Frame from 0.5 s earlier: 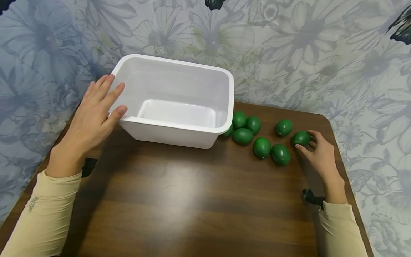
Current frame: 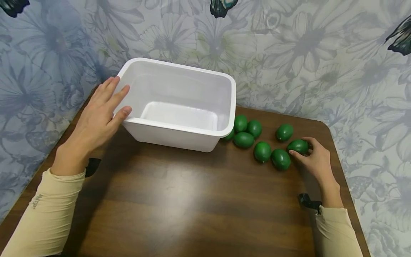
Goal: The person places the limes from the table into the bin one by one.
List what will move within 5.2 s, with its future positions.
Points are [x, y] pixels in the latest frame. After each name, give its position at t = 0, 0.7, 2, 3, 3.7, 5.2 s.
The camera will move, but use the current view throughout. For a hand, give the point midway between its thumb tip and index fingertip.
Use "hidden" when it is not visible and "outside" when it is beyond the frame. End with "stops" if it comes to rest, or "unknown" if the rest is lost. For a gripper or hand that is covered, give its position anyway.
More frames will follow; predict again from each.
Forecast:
green lime: [299, 148] [303, 137] [244, 112] [185, 123] stops
left hand: [124, 97] [124, 97] [124, 97] [117, 93] [112, 92] [111, 91]
right hand: [291, 145] [295, 135] [237, 111] [210, 122] [224, 121] [271, 153]

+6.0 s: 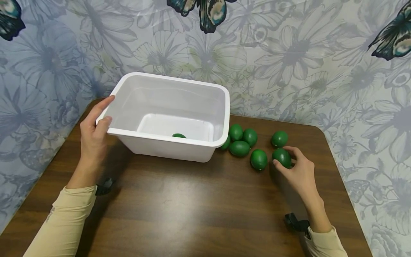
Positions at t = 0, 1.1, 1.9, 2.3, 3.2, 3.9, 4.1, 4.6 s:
green lime: [282, 158] [252, 125] [214, 126] [208, 133] [206, 137] stops
right hand: [274, 155] [244, 121] [206, 124] [199, 130] [206, 132] [233, 130] [237, 133] [252, 142]

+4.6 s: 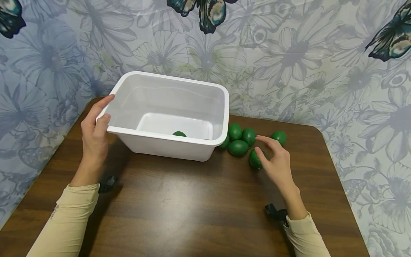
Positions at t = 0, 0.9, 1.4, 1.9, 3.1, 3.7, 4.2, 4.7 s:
green lime: [256, 159] [258, 158] [263, 147] [258, 139] [206, 120] [149, 120] stops
right hand: [250, 143] [250, 155] [255, 143] [248, 133] [201, 120] [201, 124] [228, 122] [265, 126]

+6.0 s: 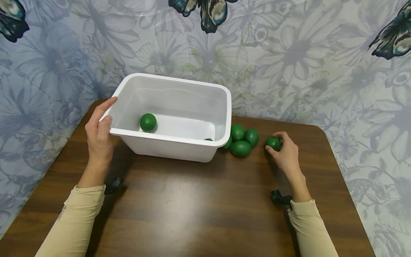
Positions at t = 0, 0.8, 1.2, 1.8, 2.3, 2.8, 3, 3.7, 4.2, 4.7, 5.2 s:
green lime: [274, 144] [268, 149] [265, 139] [249, 127] [226, 123] [212, 133] [191, 134] stops
right hand: [266, 142] [260, 145] [259, 135] [242, 123] [217, 120] [204, 129] [206, 134] [225, 126] [232, 133] [235, 145] [233, 150]

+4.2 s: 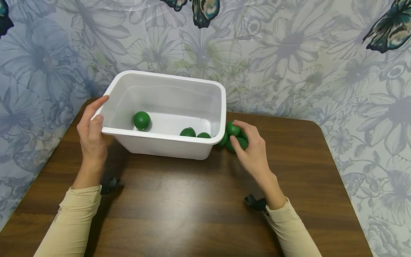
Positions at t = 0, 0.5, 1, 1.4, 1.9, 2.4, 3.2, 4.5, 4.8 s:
green lime: [236, 145] [235, 145] [235, 147] [235, 149] [240, 139] [242, 122] [207, 128] [186, 119] [186, 119]
right hand: [227, 130] [231, 142] [229, 147] [229, 147] [234, 139] [236, 121] [200, 127] [201, 131] [201, 130]

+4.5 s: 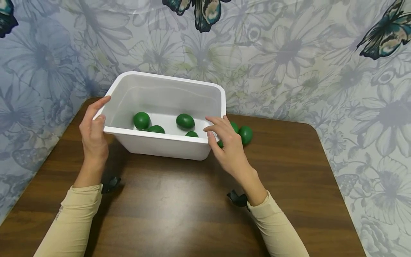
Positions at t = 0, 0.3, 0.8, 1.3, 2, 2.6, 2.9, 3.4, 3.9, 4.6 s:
green lime: [245, 135] [245, 135] [245, 135] [245, 135] [245, 135] [240, 140] [249, 136] [248, 122] [228, 112] [206, 126]
left hand: [100, 106] [101, 106] [102, 108] [100, 108] [89, 103] [89, 103] [93, 105] [93, 106] [92, 106] [91, 109]
right hand: [202, 132] [202, 131] [202, 133] [213, 125] [239, 136] [236, 137] [243, 133] [243, 120] [223, 110] [198, 123]

